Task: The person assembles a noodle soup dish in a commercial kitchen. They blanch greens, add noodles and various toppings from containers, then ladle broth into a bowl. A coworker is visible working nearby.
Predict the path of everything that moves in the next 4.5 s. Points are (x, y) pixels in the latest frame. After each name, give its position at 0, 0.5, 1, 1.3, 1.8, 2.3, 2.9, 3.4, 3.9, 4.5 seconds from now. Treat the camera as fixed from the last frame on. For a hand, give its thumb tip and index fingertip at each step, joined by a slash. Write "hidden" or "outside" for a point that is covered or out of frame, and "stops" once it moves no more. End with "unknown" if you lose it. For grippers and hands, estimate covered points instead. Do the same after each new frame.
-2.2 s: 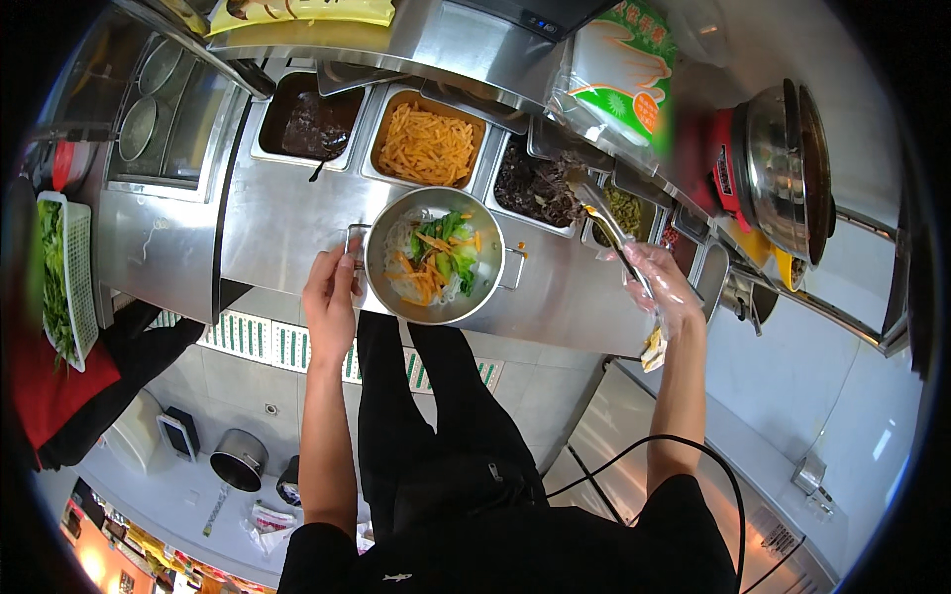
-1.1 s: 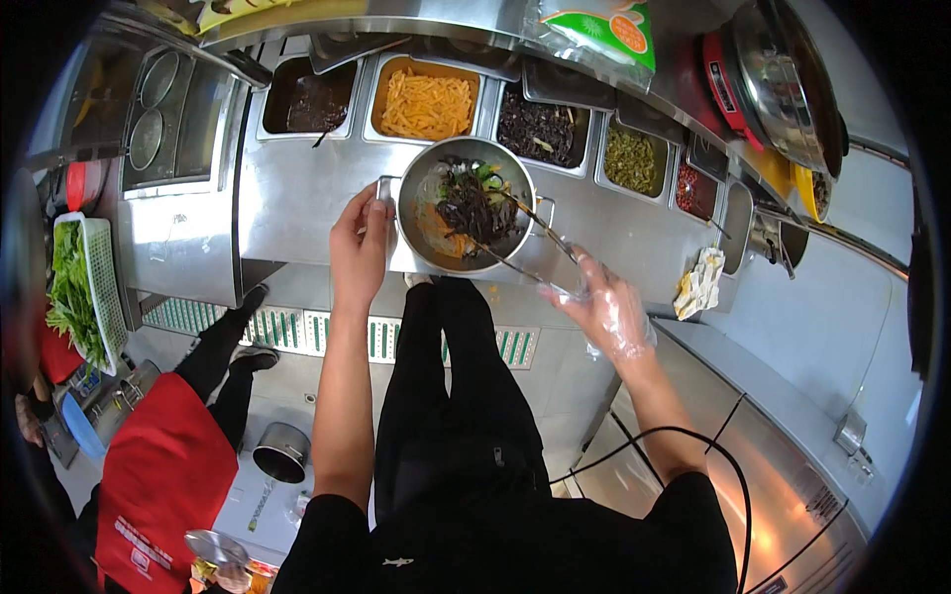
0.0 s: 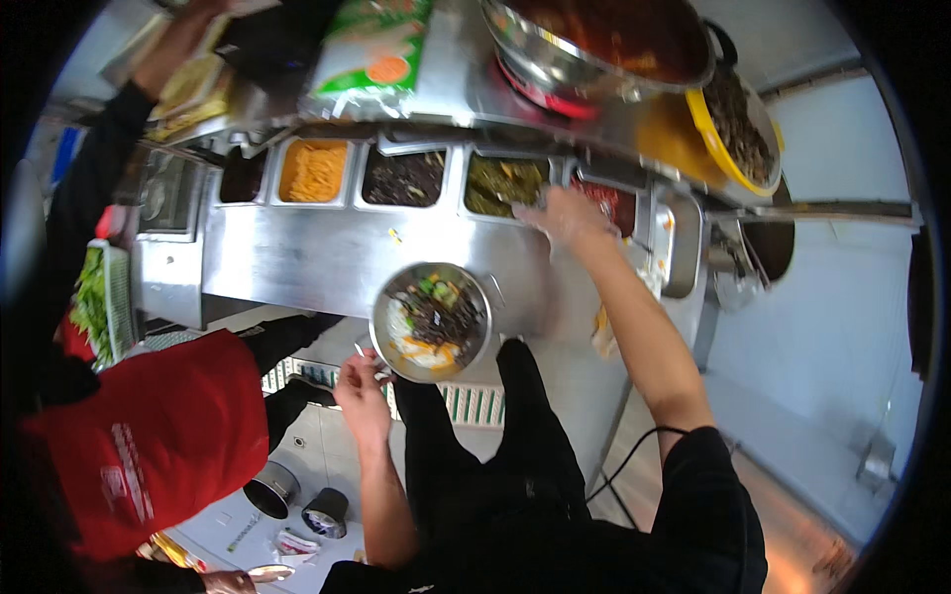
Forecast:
two-handled steel bowl: (431, 321) (459, 321) (459, 312) (462, 302) (474, 286) (472, 308) (464, 374) (502, 343) (500, 338) (505, 329)
metal tongs: (523, 205) (516, 194) (536, 199) (542, 259) (544, 303) (589, 282) (518, 193) (518, 208) stops
small steel serving spoon: (639, 247) (639, 247) (639, 247) (639, 247) (639, 247) (639, 247) (639, 247) (618, 244) (601, 242) (589, 230)
left hand: (365, 359)/(374, 354) (402, 363)/(407, 357) (393, 351)/(402, 346) (392, 336)/(398, 331) (401, 319)/(405, 316) (404, 344)/(411, 342) (404, 427)/(412, 422) (439, 383)/(445, 380) (435, 370)/(438, 368) (446, 364)/(449, 363)
right hand: (523, 216)/(555, 211) (525, 208)/(543, 203) (550, 221)/(566, 210) (569, 298)/(579, 273) (566, 343)/(582, 301) (607, 324)/(610, 294) (517, 199)/(539, 200) (620, 241)/(625, 236) (600, 239)/(600, 245) (597, 232)/(592, 239)

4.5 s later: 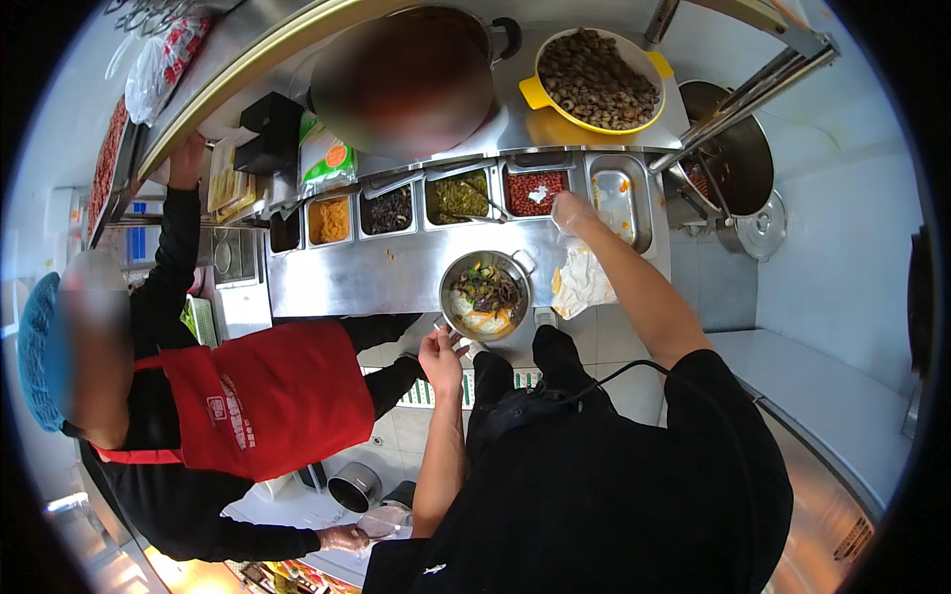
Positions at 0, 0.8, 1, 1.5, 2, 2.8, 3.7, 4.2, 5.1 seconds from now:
two-handled steel bowl: (484, 296) (512, 277) (519, 270) (520, 264) (518, 267) (514, 269) (514, 270) (512, 274) (506, 274)
small steel serving spoon: (547, 203) (564, 201) (555, 225) (555, 271) (566, 201) (550, 205) (617, 71) (617, 67) (619, 80)
left hand: (443, 328)/(448, 328) (465, 310)/(471, 309) (471, 301)/(478, 300) (470, 290)/(479, 290) (470, 293)/(476, 293) (471, 303)/(470, 303) (476, 302)/(478, 302) (475, 306)/(477, 307) (465, 308)/(468, 308)
right hand: (557, 203)/(559, 210) (581, 204)/(583, 210) (592, 236)/(591, 242) (593, 294)/(583, 274) (588, 212)/(589, 215) (563, 216)/(564, 220) (645, 95)/(649, 104) (630, 73)/(640, 81) (662, 90)/(656, 96)

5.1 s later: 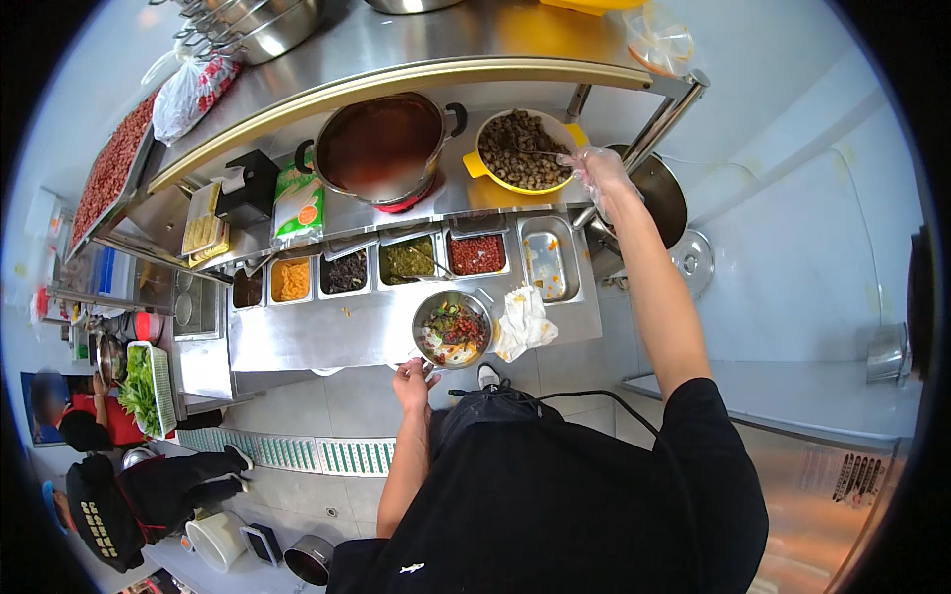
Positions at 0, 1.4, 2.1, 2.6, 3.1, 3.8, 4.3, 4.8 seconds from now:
two-handled steel bowl: (452, 328) (449, 330) (444, 331) (435, 340) (413, 345) (343, 374) (340, 374) (455, 325)
small steel serving spoon: (544, 151) (488, 249) (535, 147) (536, 156) stops
stained white cloth: (523, 322) (523, 322) (523, 322) (526, 321) (514, 322) (462, 323) (403, 332) (403, 329)
left hand: (416, 360)/(418, 360) (412, 363)/(417, 361) (401, 355)/(402, 357) (395, 368)/(397, 372) (377, 377)/(381, 380) (310, 407)/(316, 409) (302, 404)/(309, 403) (410, 351)/(415, 354)
right hand: (577, 154)/(572, 160) (535, 275)/(529, 267) (563, 163)/(580, 157) (504, 346)/(517, 311) (501, 335)/(505, 308) (446, 339)/(447, 313) (410, 340)/(409, 313) (648, 283)/(652, 285)

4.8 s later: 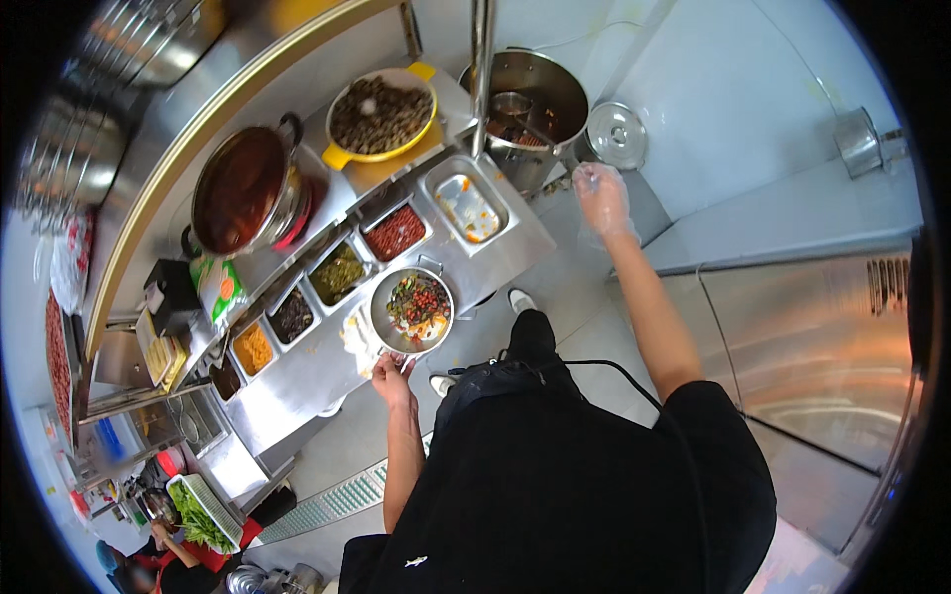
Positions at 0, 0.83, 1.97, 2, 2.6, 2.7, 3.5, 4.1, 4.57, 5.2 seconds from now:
two-handled steel bowl: (410, 310) (430, 282) stops
large long-handled steel ladle: (535, 131) (534, 109) (533, 112) (531, 109) (529, 100) (536, 95) (545, 97) (557, 96) (590, 117) (596, 164)
left hand: (383, 356)/(390, 355) (409, 344)/(414, 344) (536, 356)/(535, 357) (540, 357)/(539, 358) (539, 355)/(539, 356) (539, 352)/(539, 354) (540, 358)/(542, 359) (523, 347)/(525, 346) (483, 367)/(485, 369) (486, 408)/(487, 409)
right hand: (572, 176)/(578, 176) (551, 136)/(556, 139) (568, 111)/(572, 110) (570, 108)/(574, 106) (569, 94)/(562, 92) (575, 91)/(567, 89) (585, 77)/(587, 75) (621, 99)/(633, 103) (663, 151)/(669, 163) (662, 200)/(668, 212)

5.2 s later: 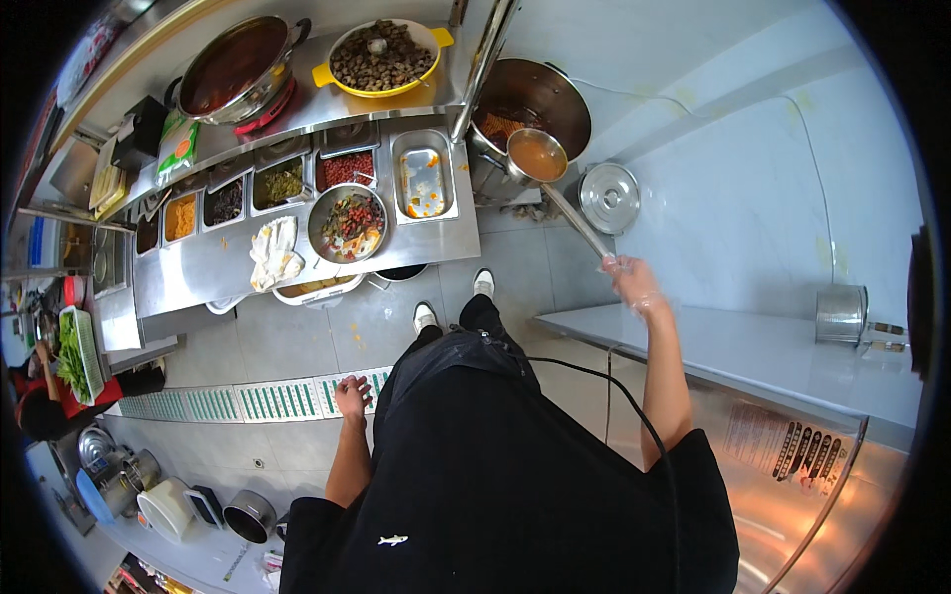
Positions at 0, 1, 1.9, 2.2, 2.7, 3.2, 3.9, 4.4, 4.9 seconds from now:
large long-handled steel ladle: (556, 193) (419, 206) (408, 196) (409, 197) (410, 196) (415, 191) (411, 188) (404, 185) (401, 192)
left hand: (352, 375)/(354, 377) (377, 393)/(380, 393) (378, 391)/(382, 391) (379, 391)/(382, 392) (377, 390)/(380, 390) (374, 390)/(378, 390) stops
right hand: (605, 258)/(606, 274) (511, 254)/(523, 248) (497, 243)/(508, 231) (499, 244)/(508, 230) (502, 247)/(509, 231) (508, 246)/(518, 233) (505, 247)/(520, 240) (501, 251)/(515, 244) (501, 260)/(516, 248)

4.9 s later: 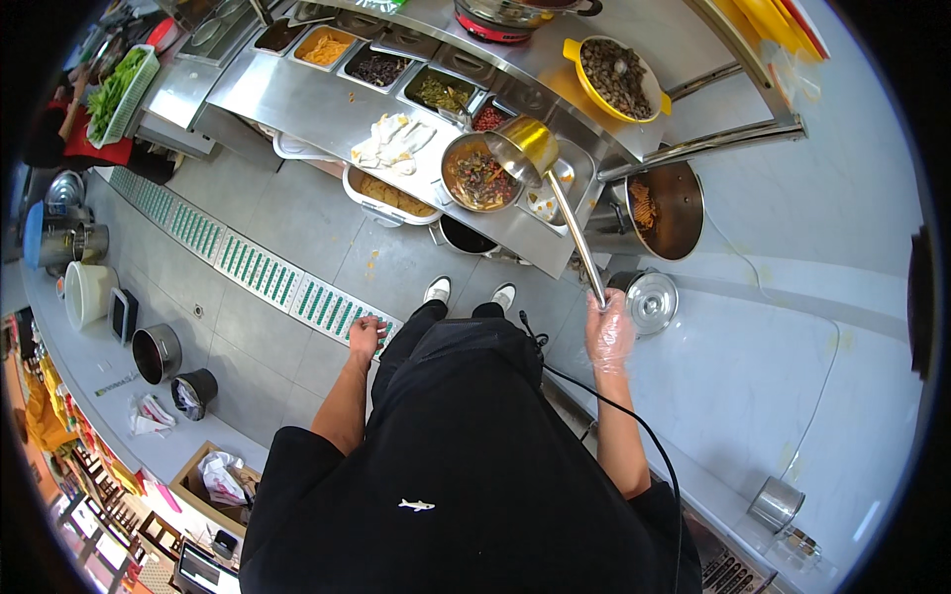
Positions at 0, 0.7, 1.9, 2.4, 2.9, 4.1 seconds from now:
large long-handled steel ladle: (554, 186) (573, 212) (648, 211) (643, 208) (643, 218) (666, 219)
left hand: (375, 318)/(375, 318) (382, 315)/(382, 318) (439, 325)/(437, 327) (452, 325)/(449, 327) (455, 323)/(453, 327) (456, 336)/(456, 339)
right hand: (592, 296)/(606, 296) (593, 323)/(587, 339) (671, 250)/(669, 252) (669, 247)/(665, 249) (670, 254)/(668, 257) (686, 243)/(687, 236)

